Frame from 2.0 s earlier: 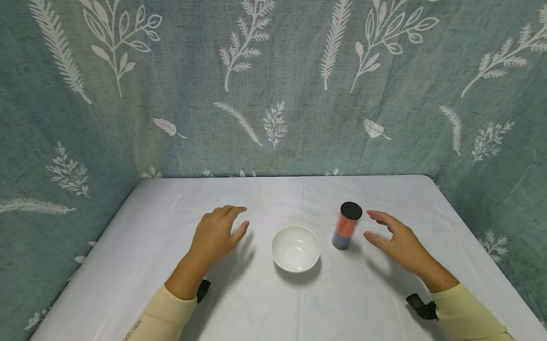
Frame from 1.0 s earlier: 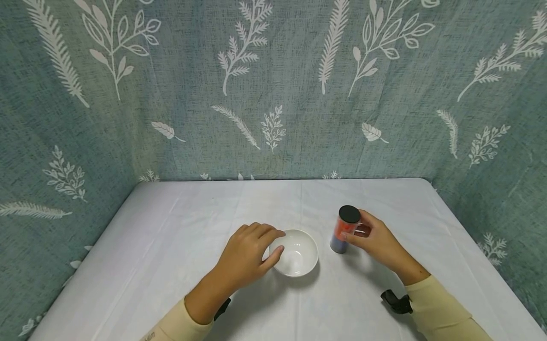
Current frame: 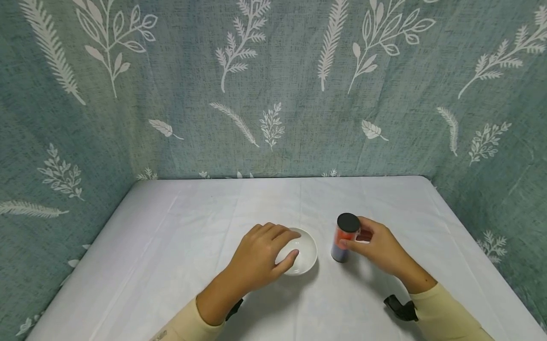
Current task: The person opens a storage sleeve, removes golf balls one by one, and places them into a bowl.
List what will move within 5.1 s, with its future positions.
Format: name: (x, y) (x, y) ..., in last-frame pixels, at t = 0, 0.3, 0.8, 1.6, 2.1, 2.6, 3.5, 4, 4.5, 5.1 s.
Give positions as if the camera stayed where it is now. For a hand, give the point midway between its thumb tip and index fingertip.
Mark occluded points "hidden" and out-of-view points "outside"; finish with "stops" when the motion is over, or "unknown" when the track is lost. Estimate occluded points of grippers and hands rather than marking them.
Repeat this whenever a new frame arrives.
clear plastic golf ball tube: (344, 240) (344, 243) (346, 254) (340, 272) (336, 284) (338, 285) (339, 280) stops
black round cap: (348, 222) (348, 223) (346, 230) (331, 247) (318, 262) (314, 269) (312, 270) (310, 273) (309, 272) (310, 268)
orange golf ball: (345, 234) (346, 235) (346, 243) (335, 259) (328, 272) (327, 275) (326, 273) stops
left hand: (292, 243) (294, 245) (295, 245) (300, 245) (311, 259) (316, 267) (313, 266) (310, 270) (309, 269) (310, 265)
right hand: (333, 232) (332, 234) (333, 240) (322, 257) (312, 272) (310, 276) (315, 279) (315, 284) (311, 283) (310, 277)

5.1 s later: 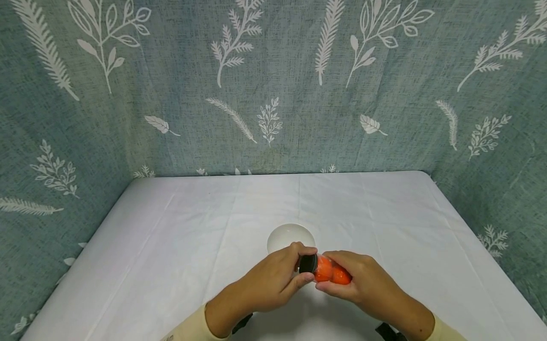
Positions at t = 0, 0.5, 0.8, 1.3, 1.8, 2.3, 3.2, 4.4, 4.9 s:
black round cap: (308, 263) (307, 259) (307, 259) (308, 273) (308, 275) (306, 271) (306, 261) (306, 276) (306, 277)
left hand: (308, 261) (307, 255) (307, 255) (309, 269) (308, 271) (306, 267) (307, 256) (307, 272) (307, 274)

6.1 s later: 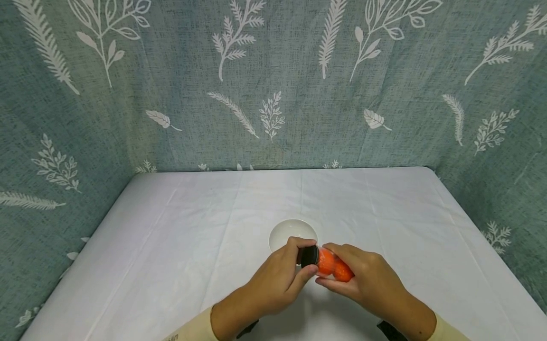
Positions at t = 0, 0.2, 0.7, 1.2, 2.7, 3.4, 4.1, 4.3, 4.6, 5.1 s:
black round cap: (309, 256) (308, 255) (311, 257) (308, 274) (308, 259) (308, 255) (308, 253) (308, 251) (307, 248) (295, 244)
orange golf ball: (325, 261) (325, 260) (327, 263) (326, 273) (324, 263) (324, 261) (323, 260) (324, 260) (324, 258) (327, 255)
left hand: (310, 253) (309, 251) (312, 255) (310, 272) (310, 256) (308, 252) (307, 250) (306, 249) (304, 246) (291, 241)
right hand: (313, 263) (313, 263) (313, 267) (309, 279) (311, 268) (312, 264) (312, 262) (314, 262) (314, 260) (318, 257)

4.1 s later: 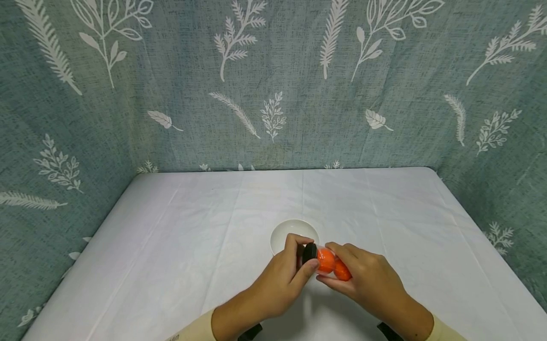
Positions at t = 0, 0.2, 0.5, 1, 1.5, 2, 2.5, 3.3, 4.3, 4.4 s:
black round cap: (309, 253) (310, 251) (308, 248) (296, 244) (290, 255) (282, 271) (285, 286) (281, 297) stops
left hand: (309, 250) (307, 249) (306, 246) (293, 241) (287, 254) (278, 272) (280, 289) (273, 297) (285, 264) (289, 254)

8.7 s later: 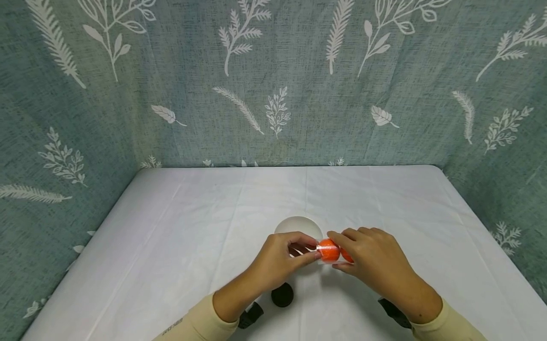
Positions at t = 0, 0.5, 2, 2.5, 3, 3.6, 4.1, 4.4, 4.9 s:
orange golf ball: (328, 250) (328, 249) (322, 247) (316, 244) (308, 238) (299, 237) (298, 241) (298, 245) (299, 248)
left hand: (314, 250) (313, 246) (313, 246) (310, 243) (300, 237) (291, 237) (290, 240) (291, 244) (292, 245)

